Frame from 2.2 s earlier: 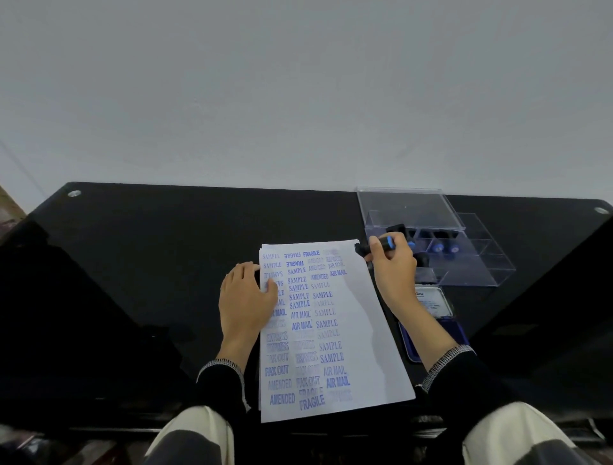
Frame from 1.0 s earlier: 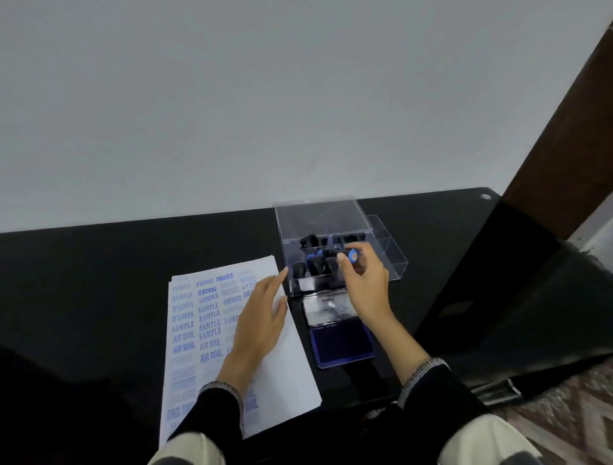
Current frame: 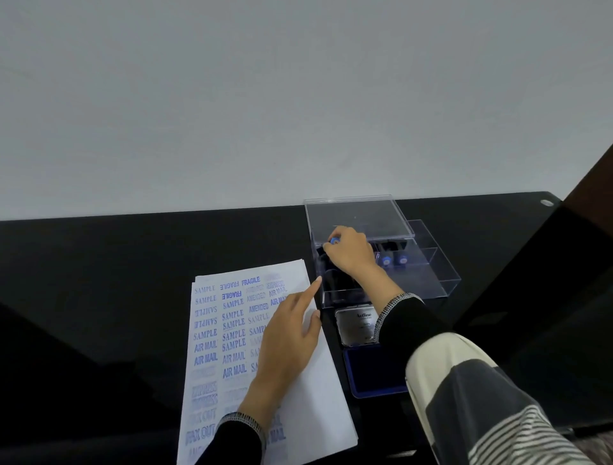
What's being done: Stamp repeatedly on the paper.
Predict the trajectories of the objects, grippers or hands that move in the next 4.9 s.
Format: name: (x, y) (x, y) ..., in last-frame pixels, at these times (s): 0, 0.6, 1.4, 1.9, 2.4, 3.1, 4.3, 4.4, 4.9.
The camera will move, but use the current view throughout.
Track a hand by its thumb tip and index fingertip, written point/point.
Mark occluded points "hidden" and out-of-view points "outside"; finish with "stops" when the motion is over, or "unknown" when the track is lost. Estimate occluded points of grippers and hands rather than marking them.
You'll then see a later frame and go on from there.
black rubber stamp with blue cap: (329, 245) (347, 228) (342, 235) (331, 241) (324, 254) stops
black rubber stamp with blue cap: (340, 252) (340, 252) (340, 252) (340, 252) (338, 255) (353, 221) (417, 348) (415, 350) (410, 348)
left hand: (317, 309)/(319, 276) (315, 311)/(317, 276) (317, 310)/(319, 276) (316, 310)/(317, 276) (316, 310)/(320, 276) (320, 313)/(319, 284) (377, 412)/(342, 336) (372, 412)/(336, 337) (373, 402)/(344, 347)
right hand: (328, 243)/(330, 242) (352, 214)/(352, 221) (342, 218)/(350, 225) (326, 223)/(339, 227) (343, 241)/(335, 235) (353, 220)/(354, 218) (397, 343)/(410, 352) stops

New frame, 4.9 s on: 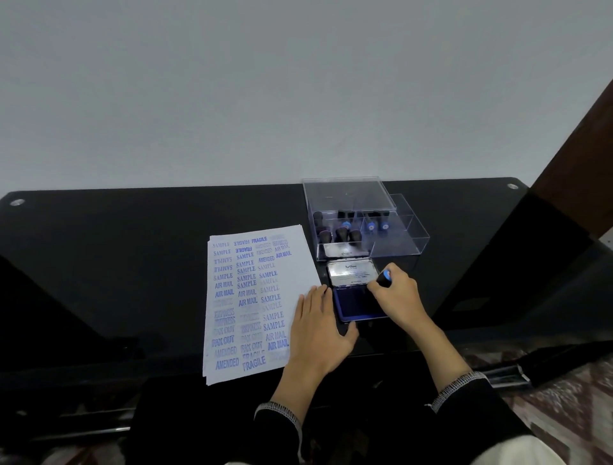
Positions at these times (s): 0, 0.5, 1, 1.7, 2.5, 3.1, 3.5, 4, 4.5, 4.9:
black rubber stamp with blue cap: (384, 279) (374, 278) (370, 278) (365, 282) (368, 276) (371, 282) stops
left hand: (355, 318)/(334, 286) (356, 317)/(335, 285) (326, 290)/(316, 267) (213, 281)/(209, 266) (216, 284)/(210, 268) stops
right hand: (372, 282)/(384, 283) (367, 281)/(375, 281) (364, 282)/(370, 279) (362, 287)/(367, 281) (365, 284)/(368, 280) (366, 287)/(371, 283) (363, 290)/(367, 282) (362, 287)/(368, 281) (363, 287)/(367, 280) (365, 288)/(370, 285)

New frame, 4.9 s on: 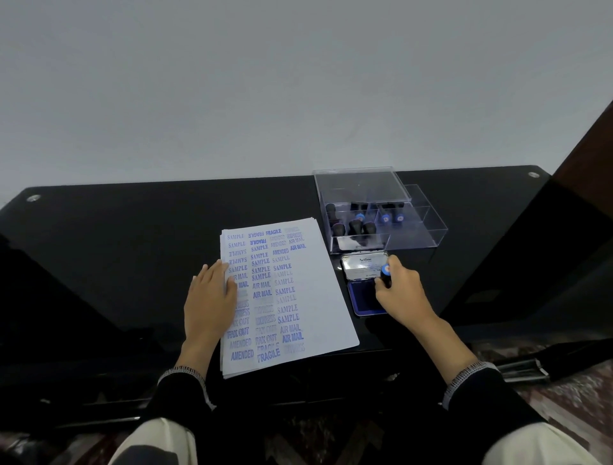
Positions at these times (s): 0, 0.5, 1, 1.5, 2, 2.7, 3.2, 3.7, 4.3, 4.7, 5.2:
black rubber stamp with blue cap: (386, 275) (387, 279) (386, 274) (357, 248) (305, 235) (299, 244) stops
left hand: (231, 278)/(223, 262) (231, 278)/(223, 263) (231, 277)/(223, 263) (247, 277)/(238, 259) stops
right hand: (380, 282)/(386, 278) (379, 282)/(388, 281) (381, 278)/(385, 274) (342, 245)/(354, 255) (297, 231)/(307, 236) (294, 242)/(302, 239) stops

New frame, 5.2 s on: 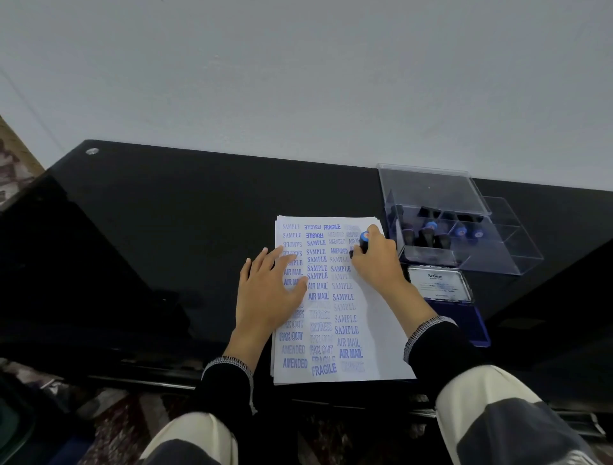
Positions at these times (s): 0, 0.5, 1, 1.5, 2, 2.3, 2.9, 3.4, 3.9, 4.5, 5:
black rubber stamp with blue cap: (363, 244) (363, 244) (364, 246) (363, 248) (363, 247) (364, 246) (410, 220) (417, 228) (465, 282) (508, 316) (484, 315)
left hand: (303, 275)/(292, 251) (303, 275)/(293, 251) (303, 274)/(292, 250) (303, 275)/(293, 251) (303, 275)/(293, 251) (303, 274)/(293, 252) (303, 274)/(293, 252) (304, 274)/(294, 251) (327, 275)/(331, 273) (443, 344)/(426, 286) (442, 341)/(428, 287)
right hand: (357, 246)/(365, 243) (357, 245)/(366, 242) (358, 247)/(367, 245) (359, 247)/(368, 246) (358, 247)/(366, 245) (359, 247)/(368, 244) (392, 220)/(401, 226) (401, 222)/(414, 223) (473, 275)/(469, 282) (498, 300)/(506, 326) (477, 304)/(484, 319)

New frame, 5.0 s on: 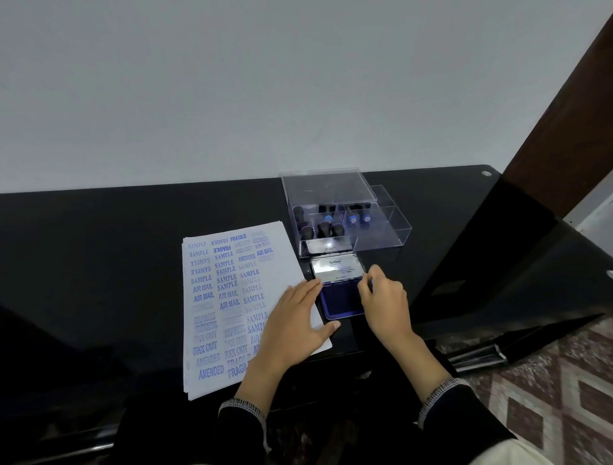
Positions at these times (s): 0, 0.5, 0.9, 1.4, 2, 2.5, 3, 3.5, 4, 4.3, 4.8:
black rubber stamp with blue cap: (370, 285) (361, 284) (361, 284) (363, 281) (358, 282) (355, 282) (356, 281) (370, 278) (359, 280) stops
left hand: (339, 315)/(323, 272) (338, 314)/(322, 271) (338, 315)/(322, 271) (338, 316)/(321, 272) (264, 272)/(270, 259) (192, 282)/(191, 270) (197, 287)/(192, 274) stops
right hand: (364, 277)/(370, 287) (360, 276)/(363, 283) (360, 275)/(363, 283) (361, 275)/(366, 284) (361, 274)/(363, 280) (360, 274)/(360, 277) (361, 274)/(363, 279) (365, 276)/(369, 288) (358, 274)/(363, 281) stops

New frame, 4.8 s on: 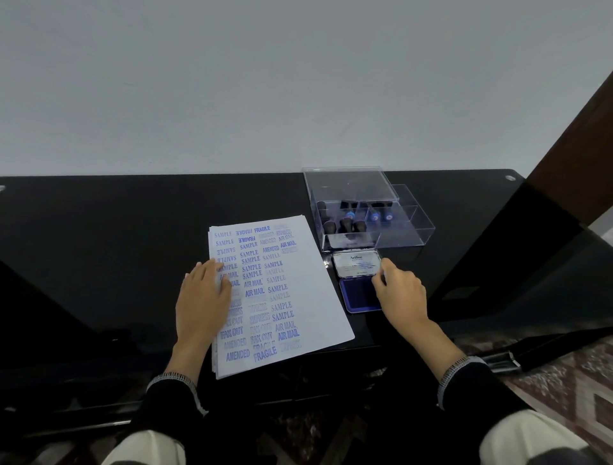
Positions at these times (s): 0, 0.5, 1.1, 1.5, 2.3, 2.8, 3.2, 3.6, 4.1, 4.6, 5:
black rubber stamp with blue cap: (382, 277) (382, 271) (301, 241) (294, 245) stops
right hand: (382, 271)/(388, 280) (374, 265)/(381, 277) (297, 232)/(304, 239) (288, 238)/(295, 239) (286, 245)/(293, 244) (287, 241)/(294, 240) (290, 249)/(295, 249) (288, 240)/(292, 241) (288, 242)/(293, 244) (293, 249)/(293, 251) (292, 247)/(293, 249)

